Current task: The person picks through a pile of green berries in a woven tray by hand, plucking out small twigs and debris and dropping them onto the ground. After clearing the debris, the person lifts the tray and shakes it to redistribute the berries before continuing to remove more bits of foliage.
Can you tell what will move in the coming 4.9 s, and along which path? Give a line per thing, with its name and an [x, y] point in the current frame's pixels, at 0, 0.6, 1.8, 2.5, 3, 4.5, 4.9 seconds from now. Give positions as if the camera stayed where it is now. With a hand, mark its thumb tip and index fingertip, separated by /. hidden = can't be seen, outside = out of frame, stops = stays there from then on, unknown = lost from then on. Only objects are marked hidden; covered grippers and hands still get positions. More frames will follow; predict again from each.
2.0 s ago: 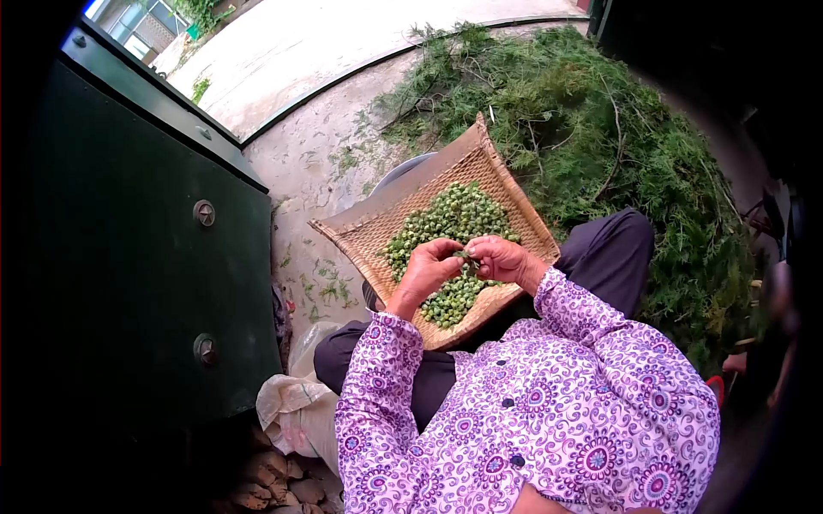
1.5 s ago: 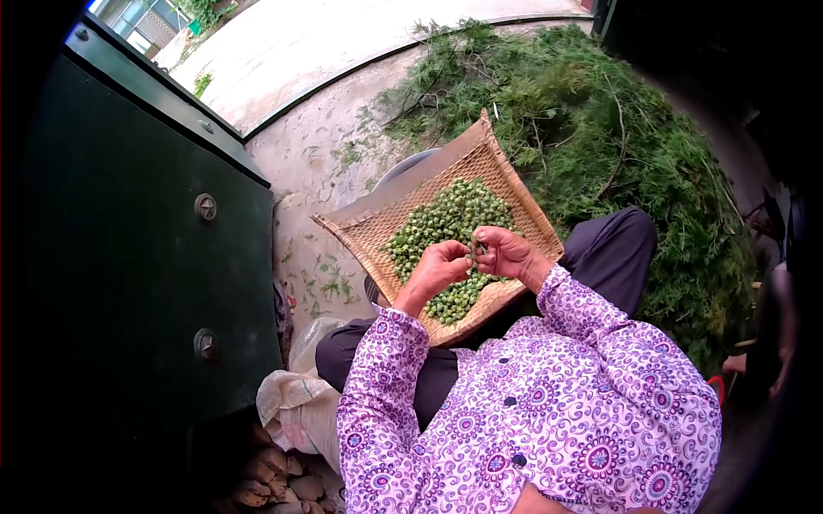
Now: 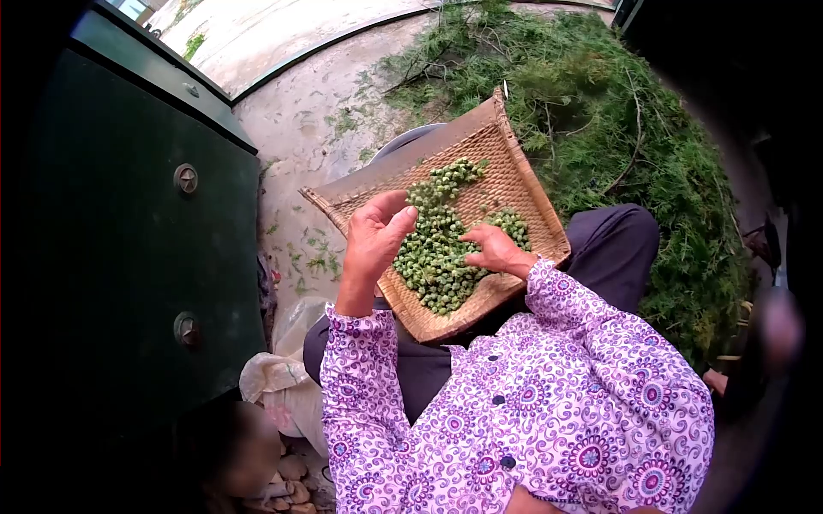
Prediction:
small thin twig: hidden hidden hidden [484, 230] [496, 213] hidden hidden
left hand: [413, 210]/[406, 196] [409, 210]/[406, 198] [421, 227]/[415, 213] [448, 233]/[449, 227] [470, 261]/[465, 256] [508, 257]/[504, 249] [493, 266]/[488, 250]
right hand: [468, 261]/[464, 239] [501, 228]/[505, 230] [469, 233]/[474, 235] [486, 247]/[487, 247] [500, 215]/[500, 212] [522, 263]/[525, 263] [580, 186]/[585, 186]

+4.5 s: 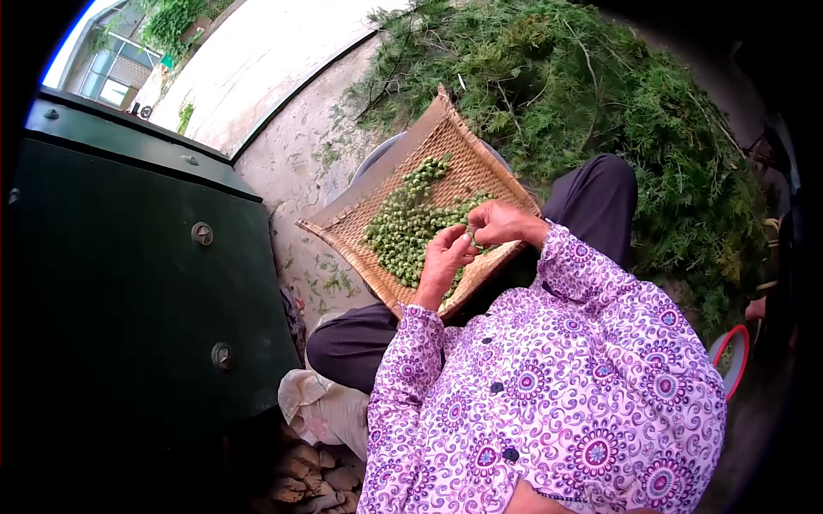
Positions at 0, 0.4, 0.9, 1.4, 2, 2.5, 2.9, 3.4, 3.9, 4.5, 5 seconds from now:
pile of green berries: [419, 227] [419, 227] [419, 227] [443, 228] [438, 238] stops
small green sprig: hidden hidden hidden hidden hidden hidden hidden hidden [446, 201] [458, 195] [387, 230]
left hand: [468, 236]/[468, 230] [462, 249]/[456, 235] [385, 237]/[361, 223] [452, 226]/[436, 209] [397, 218]/[391, 211] [399, 220]/[398, 221] [422, 215]/[417, 200] [423, 217]/[423, 213] [441, 199]/[441, 188] [446, 195]/[445, 187] [378, 223]/[376, 216]
right hand: [481, 237]/[484, 237] [514, 147]/[523, 146] [497, 103]/[504, 94] [477, 107]/[482, 99] [485, 108]/[488, 106] [486, 109]/[490, 112] [483, 118]/[490, 110] [487, 105]/[488, 112] [461, 183]/[447, 178] [470, 186]/[465, 186] [477, 193]/[472, 191]

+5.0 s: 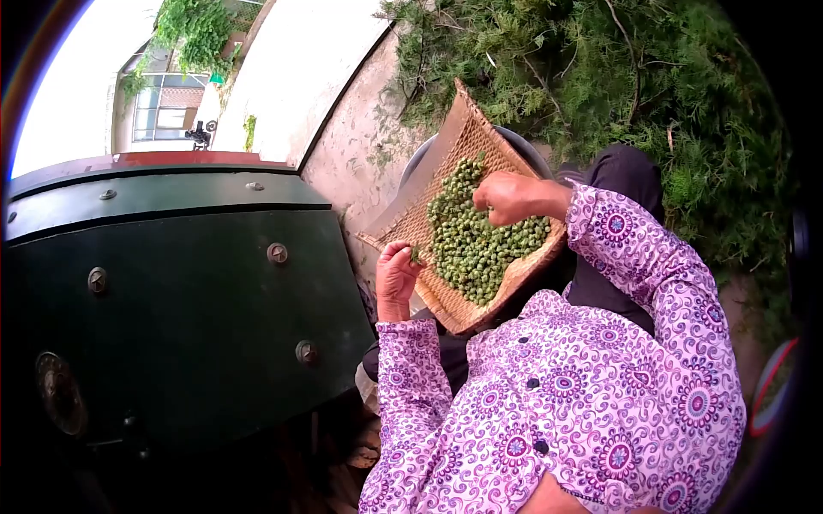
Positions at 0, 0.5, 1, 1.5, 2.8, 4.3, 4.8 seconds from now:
left hand: [407, 248]/[405, 243] [439, 273]/[440, 270] [464, 270]/[460, 272] [477, 228]/[479, 222] [461, 215]/[459, 206] [483, 233]/[481, 232] [498, 238]/[495, 240]
right hand: [494, 213]/[490, 209] [471, 193]/[457, 171] [474, 193]/[477, 182] [474, 186]/[479, 175] [475, 219]/[475, 215] [484, 186]/[482, 179] [482, 190]/[485, 180]

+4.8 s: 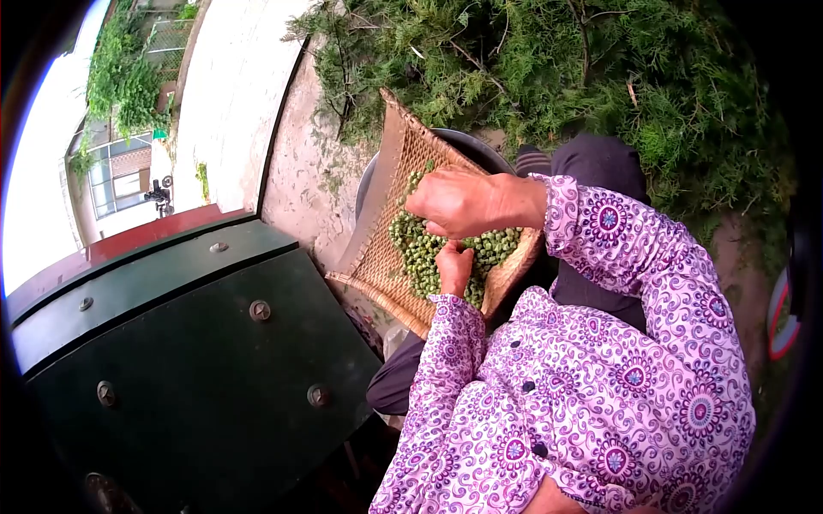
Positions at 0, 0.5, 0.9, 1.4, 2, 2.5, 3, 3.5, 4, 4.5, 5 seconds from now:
woven winnowing tray: [432, 224] [432, 224] [432, 224] [432, 224] [432, 224] [432, 224] [432, 224] [435, 226] [429, 222] [447, 219] [433, 206]
pile of green berries: [453, 244] [453, 244] [453, 244] [453, 244] [465, 247] [449, 247] [457, 251] [457, 251] [445, 249] [455, 250] [439, 227]
left hand: [469, 246]/[466, 248] [455, 249]/[453, 249] [441, 253]/[439, 250] [386, 331]/[370, 323] [422, 203]/[397, 186] [484, 244]/[470, 221] [419, 275]/[416, 281] [402, 307]/[405, 304] [419, 307]/[412, 302] [414, 310]/[413, 305] [399, 300]/[397, 297]
right hand: [434, 224]/[434, 212] [443, 222]/[443, 210] [448, 258]/[439, 243] [445, 232]/[427, 223] [384, 195]/[370, 172] [387, 180]/[379, 161] [403, 172]/[398, 161] [467, 160]/[471, 121] [476, 167]/[474, 147] [525, 182]/[532, 164] [521, 166]/[529, 154]

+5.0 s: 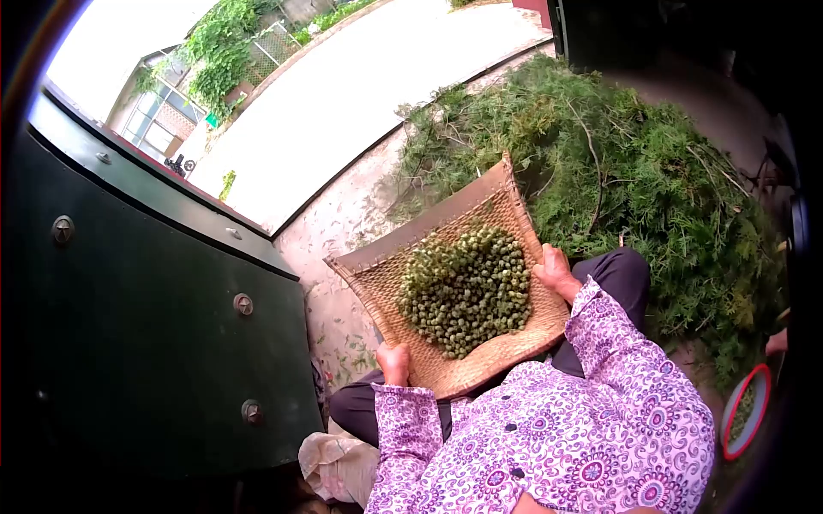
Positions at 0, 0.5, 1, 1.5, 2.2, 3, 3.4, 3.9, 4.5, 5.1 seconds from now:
woven winnowing tray: [455, 283] [457, 286] [453, 281] [456, 293] [447, 294] [440, 269] [443, 270] [444, 278] [450, 293] [452, 308]
pile of green berries: [464, 289] [465, 289] [465, 289] [467, 301] [455, 299] [446, 272] [450, 276] [452, 277] [455, 292] [457, 308]
left hand: [400, 342]/[400, 339] [405, 346]/[404, 343] [402, 347]/[400, 341] [405, 353]/[404, 347] [402, 361]/[401, 358] [394, 345]/[393, 338] [393, 345]/[392, 339] [393, 343]/[391, 336] [400, 351]/[400, 346] [407, 360]/[404, 357]
right hand: [538, 262]/[545, 256] [538, 262]/[546, 254] [538, 260]/[548, 253] [536, 270]/[546, 262] [531, 269]/[538, 260] [529, 254]/[535, 247] [540, 256]/[550, 248] [541, 260]/[551, 254] [533, 270]/[541, 263] [516, 275]/[520, 268]

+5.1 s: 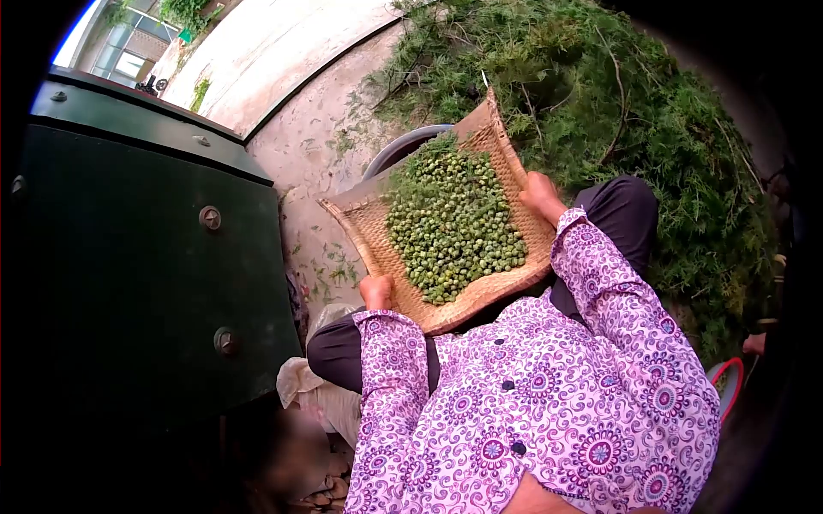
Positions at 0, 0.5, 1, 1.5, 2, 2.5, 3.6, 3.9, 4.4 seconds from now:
left hand: [392, 278]/[388, 275] [355, 249]/[335, 239] [369, 226]/[356, 213] [437, 234]/[428, 219] [422, 213]/[414, 196] [417, 213]/[411, 198] [446, 244]/[447, 233] [448, 241]/[444, 228] [460, 247]/[455, 230]
right hand: [523, 193]/[528, 186] [492, 186]/[490, 173] [489, 204]/[494, 197] [485, 201]/[488, 202] [547, 176]/[548, 168] [509, 208]/[505, 209] [532, 198]/[530, 192] [508, 253]/[508, 253] [487, 238]/[489, 239]

